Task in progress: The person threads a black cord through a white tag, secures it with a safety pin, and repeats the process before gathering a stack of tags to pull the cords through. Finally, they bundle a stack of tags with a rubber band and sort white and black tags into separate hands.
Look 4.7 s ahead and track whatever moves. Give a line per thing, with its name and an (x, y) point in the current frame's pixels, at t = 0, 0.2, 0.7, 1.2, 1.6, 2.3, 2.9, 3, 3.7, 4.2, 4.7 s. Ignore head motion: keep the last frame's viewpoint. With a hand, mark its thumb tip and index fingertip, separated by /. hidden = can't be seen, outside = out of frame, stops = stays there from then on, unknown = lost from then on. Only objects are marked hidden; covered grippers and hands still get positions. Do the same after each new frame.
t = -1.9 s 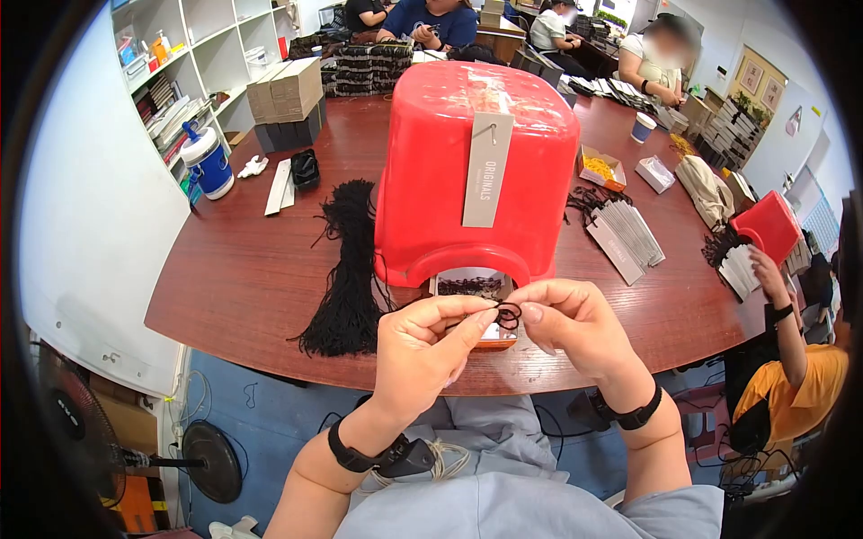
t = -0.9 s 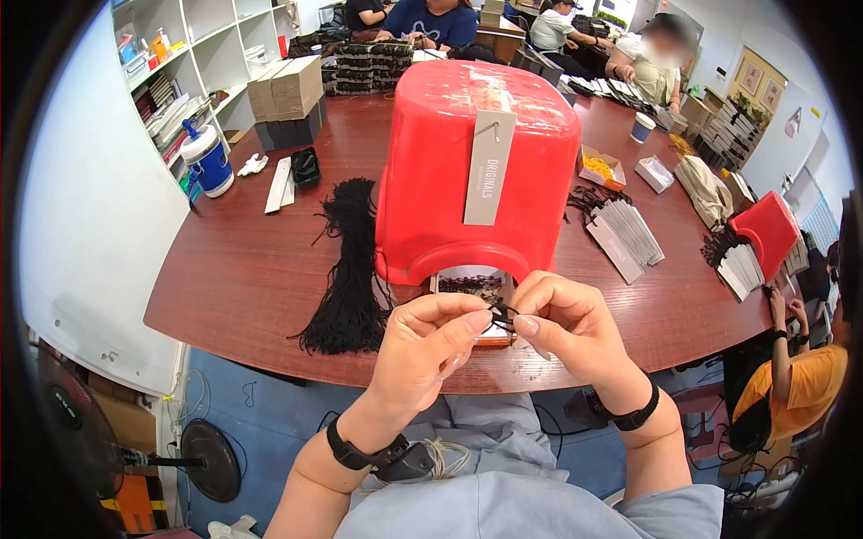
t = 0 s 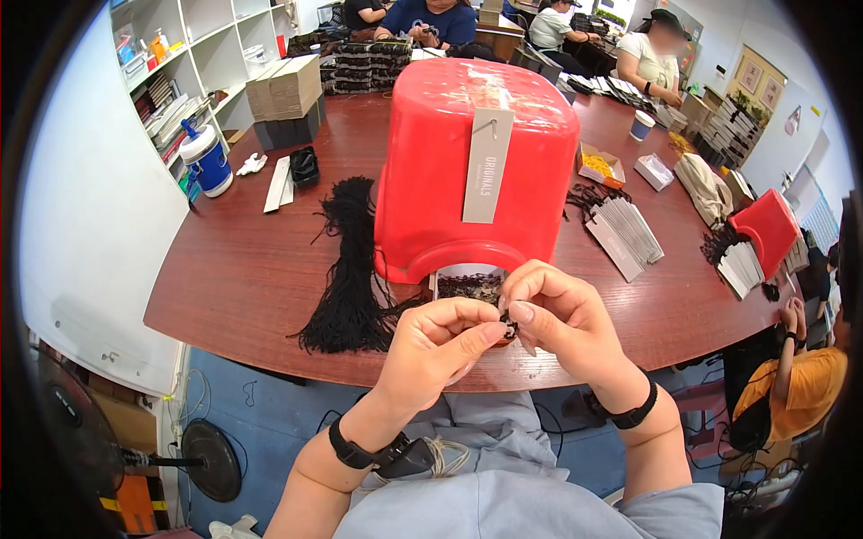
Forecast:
black cord loop: (508, 326) (504, 326) (495, 316) (510, 315) (506, 319) (502, 328) (516, 322) (519, 323) (496, 325) (488, 344) (512, 308)
left hand: (487, 323)/(498, 313) (497, 340)/(502, 321) (495, 323)/(497, 302) (487, 319)/(496, 311) (490, 329)/(493, 306) (483, 332)/(485, 314) (494, 344)/(502, 316) (495, 351)/(505, 310) (472, 329)/(481, 323) (461, 345)/(466, 342) (501, 325)/(505, 315)
right hand: (515, 313)/(513, 313) (509, 313)/(507, 313) (510, 317)/(505, 299) (531, 292)/(521, 267) (518, 317)/(501, 306) (516, 326)/(513, 310) (527, 315)/(528, 308) (530, 315)/(531, 308) (537, 312)/(536, 296) (518, 366)/(521, 363) (529, 357)/(508, 270)

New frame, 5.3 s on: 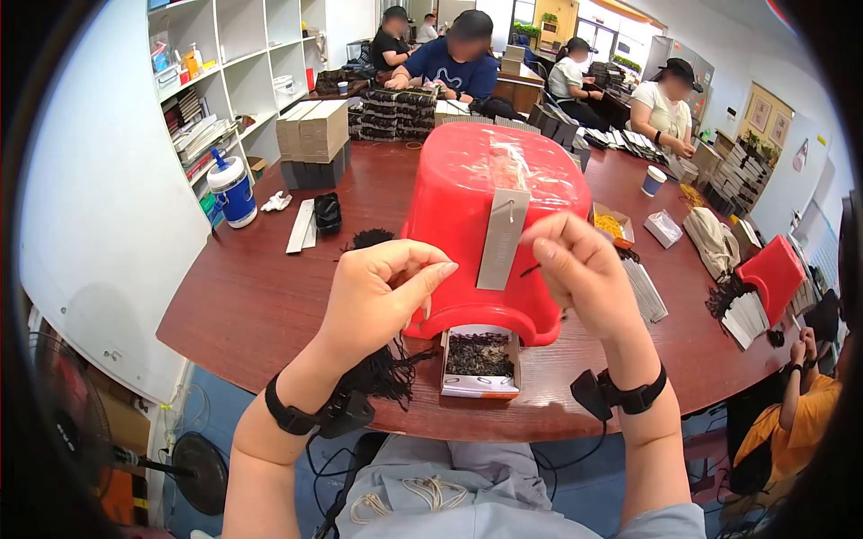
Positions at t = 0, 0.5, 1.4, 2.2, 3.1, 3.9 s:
black cord loop: (531, 269) (523, 212) (528, 237) (559, 258) (556, 329) (579, 307)
grey ORIGINALS tag: (502, 240) (502, 240) (493, 272) (478, 332) (470, 390) (604, 349)
left hand: (446, 269)/(446, 270) (446, 253)/(448, 239) (496, 224)/(495, 204) (489, 313)/(489, 293) (484, 358)/(485, 340) (584, 319)/(575, 307)
right hand: (541, 242)/(531, 245) (536, 192)/(539, 192) (543, 215)/(540, 220) (618, 201)/(601, 211) (641, 307)/(640, 304) (629, 354)/(627, 361)

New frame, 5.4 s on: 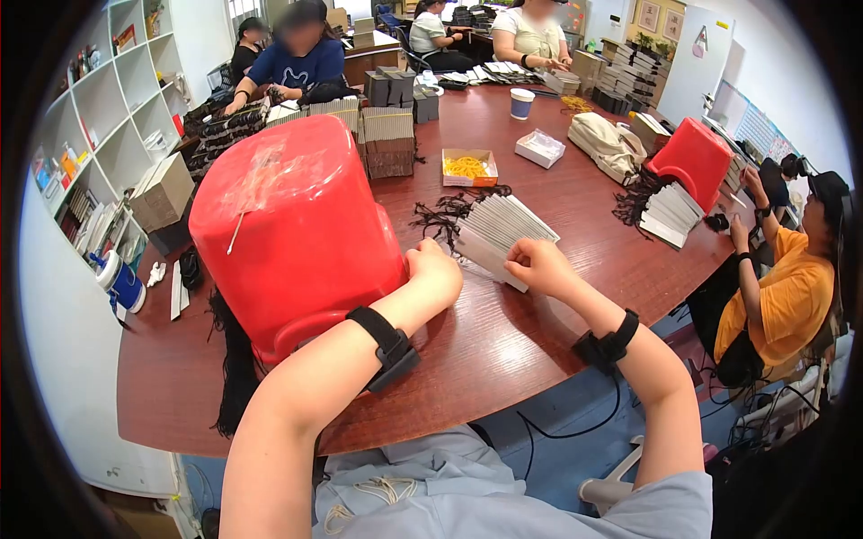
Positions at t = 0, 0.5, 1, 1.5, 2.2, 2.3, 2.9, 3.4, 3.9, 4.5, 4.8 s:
stack of grey tags with black cords: (504, 232) (504, 232) (505, 227) (504, 236) (529, 304) (530, 305) (524, 304) (527, 309) (546, 286) (555, 268) (558, 276)
left hand: (441, 285)/(432, 259) (453, 280)/(464, 254) (458, 250)/(459, 236) (469, 250)/(476, 194) (503, 340)/(531, 257) (504, 346)/(529, 260) (515, 234)/(510, 244) (547, 307)/(533, 261) (536, 318)/(534, 298) (481, 248)/(536, 251) (494, 248)/(512, 248)
right hand: (507, 263)/(514, 261) (514, 262)/(518, 260) (501, 260)/(508, 252) (508, 224)/(528, 213) (550, 347)/(558, 273) (548, 350)/(560, 275) (550, 355)/(566, 282) (546, 354)/(565, 281) (559, 316)/(558, 277) (561, 324)/(575, 258) (564, 358)/(589, 263)

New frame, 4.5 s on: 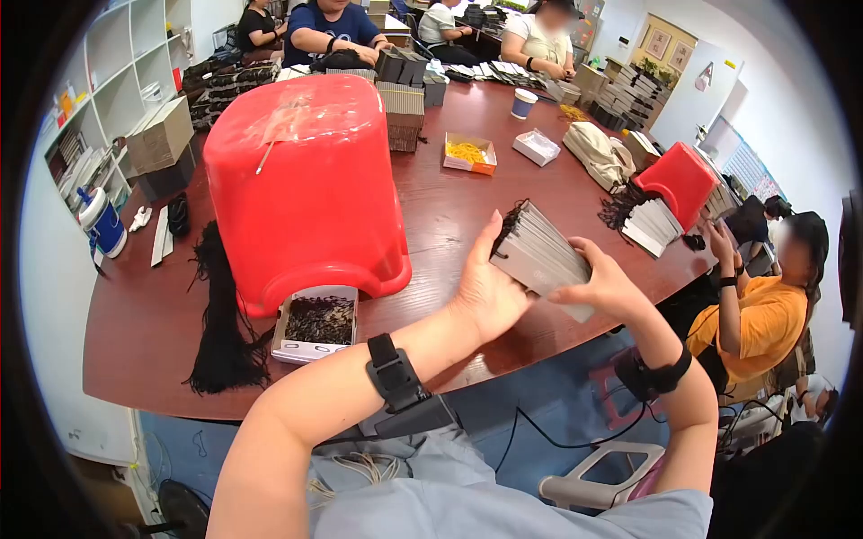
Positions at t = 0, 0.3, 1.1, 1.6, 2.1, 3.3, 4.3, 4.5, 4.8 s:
stack of grey tags with black cords: (542, 256) (544, 264) (528, 274) (529, 281) (530, 292) (606, 305) (610, 316) (606, 304) (562, 234)
left hand: (494, 214)/(539, 226) (506, 216)/(520, 219) (495, 185)/(499, 180) (540, 263)/(527, 227) (520, 242)/(506, 239) (519, 264)/(522, 262) (493, 240)/(492, 234) (454, 228)/(450, 224) (462, 183)/(462, 168)
right hand: (555, 297)/(568, 243) (558, 326)/(587, 242) (536, 314)/(558, 256) (534, 315)/(555, 255) (553, 330)/(558, 262) (637, 351)/(634, 255) (636, 365)/(638, 266) (633, 353)/(631, 255) (591, 291)/(587, 198)

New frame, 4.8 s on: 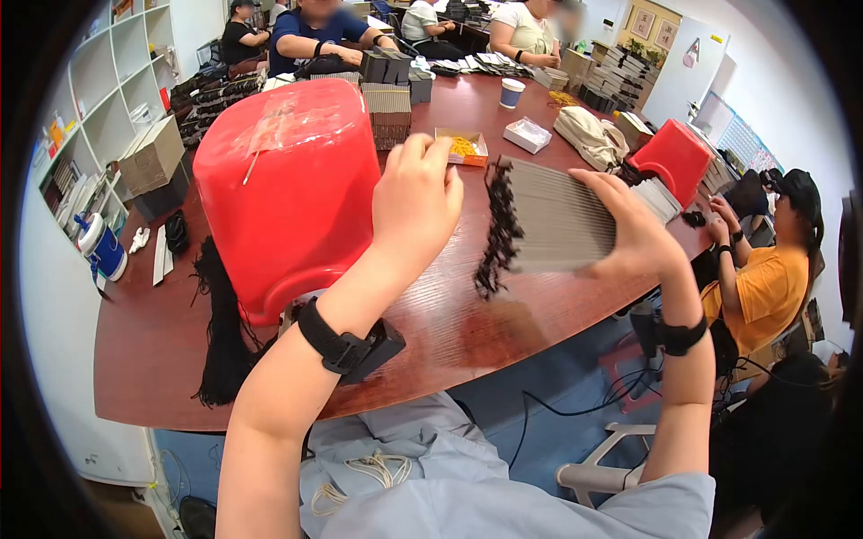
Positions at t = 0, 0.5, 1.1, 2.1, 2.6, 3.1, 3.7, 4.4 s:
stack of grey tags with black cords: (556, 220) (504, 261) stops
left hand: (449, 176)/(448, 160) (509, 213)/(489, 198) (508, 212)/(487, 204) unknown
right hand: (590, 274)/(578, 180) (525, 301)/(536, 231) (514, 296)/(532, 231) (535, 241)/(526, 243) (539, 237)/(531, 234) (528, 251)/(526, 239) stops

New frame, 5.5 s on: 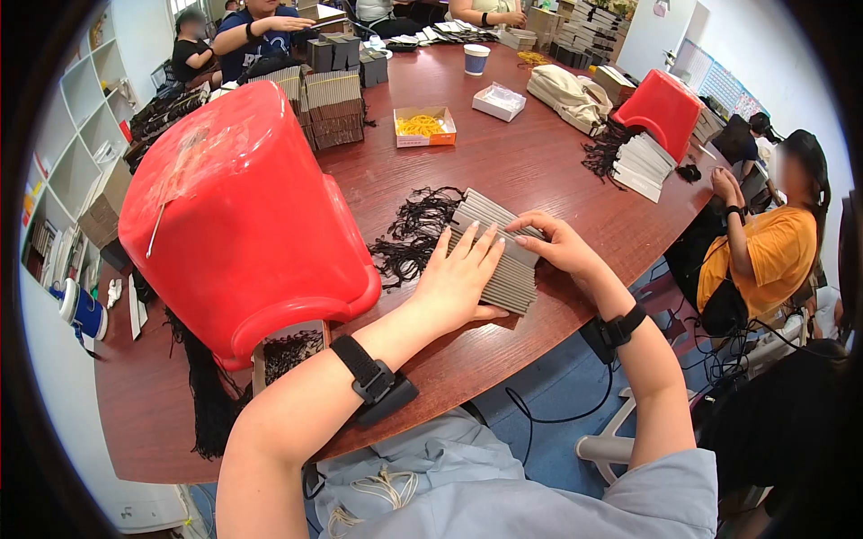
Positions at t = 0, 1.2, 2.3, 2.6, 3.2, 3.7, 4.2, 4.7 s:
right hand: (518, 245)/(509, 229) (515, 270)/(511, 227) unknown

